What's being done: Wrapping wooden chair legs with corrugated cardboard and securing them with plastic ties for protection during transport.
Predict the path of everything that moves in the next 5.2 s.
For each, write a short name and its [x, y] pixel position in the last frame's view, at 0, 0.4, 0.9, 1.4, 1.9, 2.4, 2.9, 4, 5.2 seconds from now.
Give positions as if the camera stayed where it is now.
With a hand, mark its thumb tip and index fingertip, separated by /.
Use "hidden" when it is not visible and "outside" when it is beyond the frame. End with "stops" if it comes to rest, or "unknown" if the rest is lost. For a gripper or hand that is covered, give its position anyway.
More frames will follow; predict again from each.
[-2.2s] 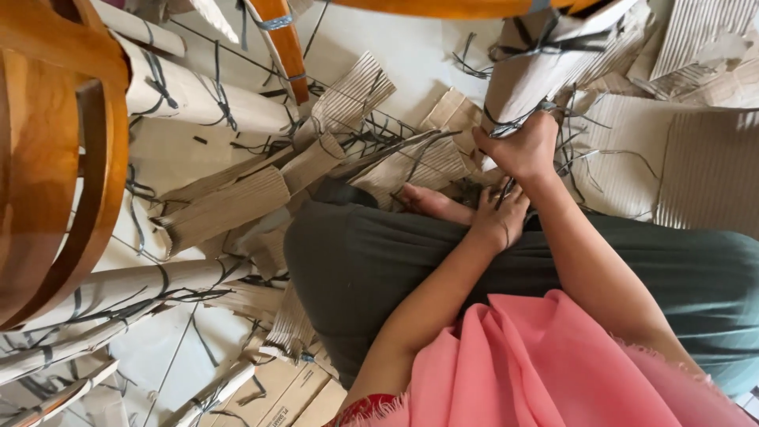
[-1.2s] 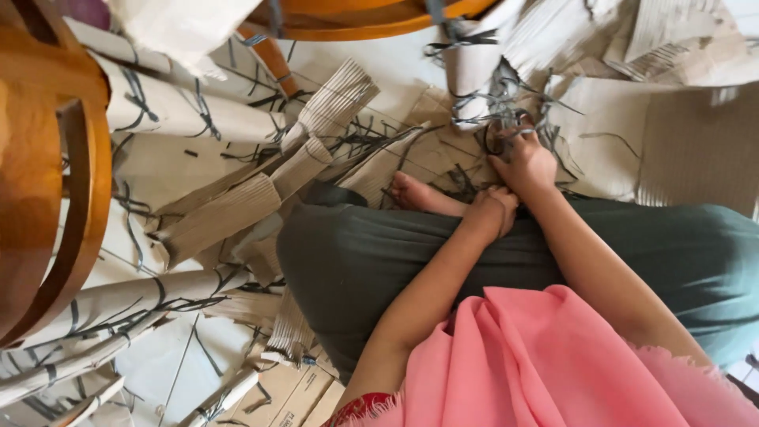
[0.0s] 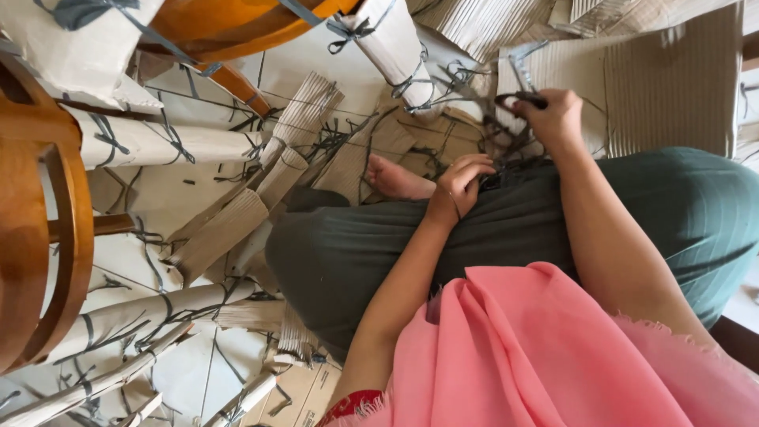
bunch of corrugated cardboard strips and plastic ties: hidden hidden hidden hidden hidden hidden hidden [278, 183] [301, 179]
left hand: [473, 168]/[496, 172] [475, 168]/[498, 173] [484, 168]/[465, 131] [491, 171]/[495, 159] [475, 173]/[477, 133] [470, 174]/[464, 143] [465, 187]/[463, 160] [288, 216]/[290, 206] [333, 226]/[311, 211]
right hand: [511, 105]/[528, 110] [571, 70]/[567, 86] [511, 140]/[556, 114] [519, 115]/[519, 125] [471, 176]/[479, 158] [482, 137]/[482, 134] [511, 155]/[513, 143] [291, 180]/[261, 167] [336, 193]/[343, 184]

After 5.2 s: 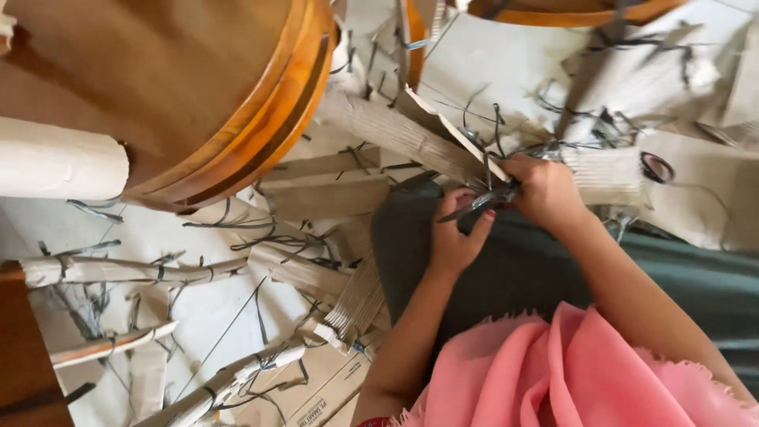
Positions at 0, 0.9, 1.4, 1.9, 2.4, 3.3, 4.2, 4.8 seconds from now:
bunch of corrugated cardboard strips and plastic ties: [468, 164] [615, 199] outside outside outside outside outside [719, 160]
left hand: [493, 212]/[474, 192] [632, 293]/[604, 245] [751, 268]/[728, 209] [757, 170]/outside [636, 218]/[644, 221] outside outside/[755, 161] outside
right hand: [495, 187]/[508, 181] [652, 242]/[673, 248] outside outside outside outside [749, 221]/outside [662, 216]/[699, 202]

